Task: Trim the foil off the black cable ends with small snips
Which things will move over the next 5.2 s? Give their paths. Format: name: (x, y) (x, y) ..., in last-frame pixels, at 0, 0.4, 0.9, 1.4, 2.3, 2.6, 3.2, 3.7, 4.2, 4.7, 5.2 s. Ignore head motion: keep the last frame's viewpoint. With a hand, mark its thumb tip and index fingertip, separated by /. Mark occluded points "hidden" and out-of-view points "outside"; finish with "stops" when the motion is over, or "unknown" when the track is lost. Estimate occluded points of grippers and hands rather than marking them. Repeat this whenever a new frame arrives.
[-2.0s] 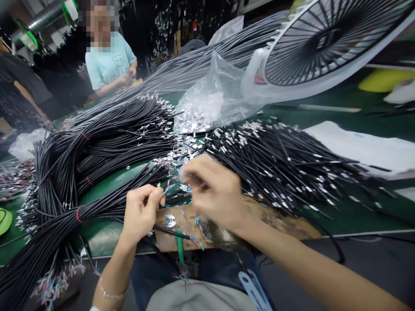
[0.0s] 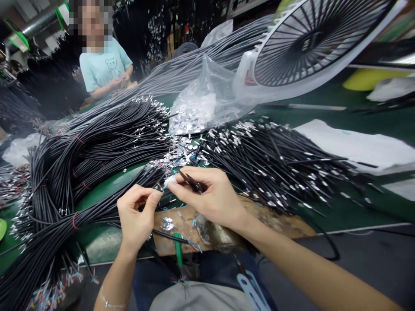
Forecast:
small dark metal snips: (192, 182) (192, 194) (197, 186) (196, 190) (198, 194) (196, 190) (196, 194) (169, 220) (188, 188) (191, 181) (189, 173)
black cable with foil end: (158, 192) (157, 190) (160, 192) (158, 190) (157, 190) (157, 193) (158, 194) (148, 190) (152, 192) (157, 195) (153, 193)
left hand: (159, 191)/(161, 198) (159, 189)/(160, 197) (161, 191)/(162, 196) (157, 190)/(162, 199) (156, 190)/(160, 200) (157, 193)/(160, 201) (154, 190)/(159, 212) (152, 185)/(147, 209) (152, 189)/(157, 199) (161, 194)/(159, 200) (150, 189)/(155, 206)
right hand: (171, 182)/(186, 198) (174, 188)/(168, 194) (172, 183)/(169, 176) (172, 189)/(163, 183) (174, 190)/(165, 184) (172, 191)/(162, 176) (172, 190)/(163, 176) (168, 201)/(145, 201) (163, 186)/(158, 161) (168, 186)/(160, 176) (164, 187)/(156, 174)

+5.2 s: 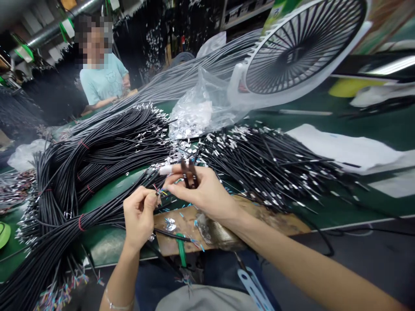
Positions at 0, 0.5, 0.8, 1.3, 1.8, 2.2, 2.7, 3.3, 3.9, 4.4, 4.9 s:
small dark metal snips: (189, 175) (194, 182) (194, 184) (193, 194) (176, 195) (185, 172) (187, 201) (184, 197) (183, 190) (184, 188) (183, 196)
black cable with foil end: (156, 194) (157, 192) (158, 191) (147, 186) (154, 207) hidden hidden hidden hidden hidden hidden
black cable with foil end: hidden hidden hidden hidden hidden (157, 184) (156, 199) (154, 192) (160, 199) (161, 201) (152, 197)
left hand: (153, 190)/(158, 206) (157, 191)/(161, 201) (160, 192)/(161, 200) (148, 184)/(155, 196) (151, 209)/(157, 206) (159, 191)/(143, 165) (159, 195)/(157, 184) (152, 195)/(160, 195) (160, 199)/(168, 200) (166, 201)/(163, 209) (155, 196)/(152, 206)
right hand: (166, 188)/(158, 176) (164, 188)/(159, 178) (164, 190)/(159, 177) (171, 192)/(162, 183) (176, 199)/(166, 194) (160, 179)/(164, 178) (168, 200)/(163, 208) (168, 191)/(157, 193) (166, 191)/(164, 198) (164, 186)/(173, 199) (162, 193)/(158, 198)

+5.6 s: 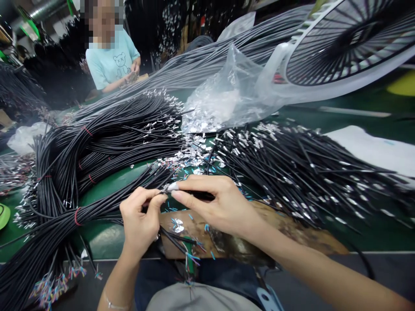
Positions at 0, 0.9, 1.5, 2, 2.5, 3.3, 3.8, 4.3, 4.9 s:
small dark metal snips: (201, 195) (179, 193) (203, 181) (187, 164) (193, 195) (194, 217) (201, 198) stops
black cable with foil end: (161, 193) (170, 209) (166, 191) (164, 200) (160, 194) (164, 199) (162, 195) (162, 197) (159, 193)
left hand: (161, 192)/(166, 199) (171, 208)/(178, 214) (165, 193)/(168, 195) (165, 199)/(165, 204) (159, 194)/(166, 205) (164, 197)/(166, 200) (160, 197)/(165, 194) (161, 197)/(165, 195) (158, 193)/(164, 204)
right hand: (173, 190)/(167, 192) (186, 210)/(194, 214) (189, 185)/(180, 186) (164, 177)/(184, 186) (172, 190)/(167, 196) (179, 200)/(175, 212) (177, 191)/(166, 194) (178, 191)/(166, 195) (177, 191)/(166, 191)

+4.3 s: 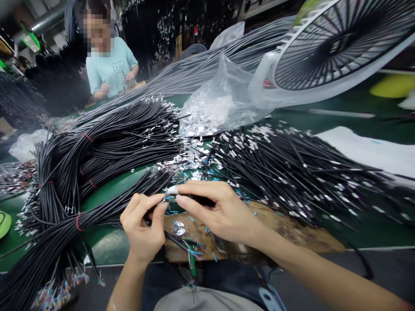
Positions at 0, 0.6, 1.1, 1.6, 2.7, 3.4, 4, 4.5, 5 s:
small dark metal snips: (201, 200) (200, 201) (189, 191) (171, 203) (192, 186) (205, 199) (203, 197) (189, 185) (184, 184)
left hand: (162, 201)/(166, 199) (159, 197)/(165, 207) (168, 203)/(169, 206) (164, 202)/(167, 214) (162, 200)/(159, 208) (161, 197)/(160, 205) (157, 199)/(163, 208) (162, 202)/(167, 213) (161, 198)/(166, 209)
right hand: (178, 194)/(166, 199) (177, 195)/(166, 195) (166, 192)/(178, 201) (180, 194)/(168, 200) (174, 185)/(172, 185) (179, 191)/(173, 193) (178, 190)/(173, 196) (168, 193)/(179, 200) (171, 197)/(177, 201)

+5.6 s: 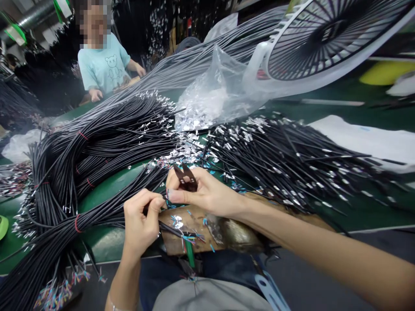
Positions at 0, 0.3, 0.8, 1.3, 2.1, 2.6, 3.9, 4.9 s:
small dark metal snips: (186, 179) (187, 191) (185, 180) (195, 174) (187, 186) (191, 193) (185, 181) (181, 176)
black cable with foil end: (163, 200) (159, 199) (164, 201) (158, 197) (161, 196) (152, 193) (163, 197) (165, 204)
left hand: (160, 197)/(164, 212) (163, 200)/(159, 210) (159, 198)/(163, 209) (154, 192)/(157, 214) (163, 198)/(162, 200) (151, 193)/(157, 201) (167, 198)/(165, 203) (166, 201)/(164, 214)
right hand: (162, 192)/(177, 203) (184, 177)/(181, 190) (169, 196)/(175, 200) (178, 170)/(181, 183) (170, 185)/(176, 192) (168, 188)/(158, 189) (162, 189)/(171, 194) (161, 197)/(179, 198)

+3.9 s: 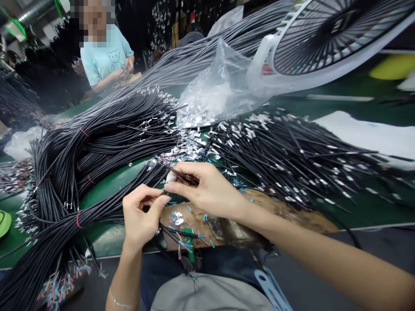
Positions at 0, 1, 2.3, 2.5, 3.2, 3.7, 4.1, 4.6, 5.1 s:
small dark metal snips: (185, 177) (182, 172) (182, 176) (169, 192) (189, 185) (189, 183) (193, 188) stops
black cable with foil end: (163, 193) (165, 199) (163, 189) (159, 195) (162, 192) (154, 191) (155, 190) (159, 189) (157, 188)
left hand: (167, 194)/(166, 199) (167, 197)/(165, 210) (164, 190)/(165, 197) (161, 190)/(161, 209) (164, 192)/(165, 201) (155, 193)/(152, 201) (157, 191)/(153, 201) (159, 191)/(156, 201) (158, 188)/(158, 192)
right hand: (162, 185)/(172, 190) (162, 192)/(180, 194) (168, 182)/(175, 188) (177, 185)/(170, 193) (171, 183)/(167, 190) (167, 180)/(157, 179) (168, 183)/(159, 190) (169, 182)/(161, 192) (171, 179)/(162, 187)

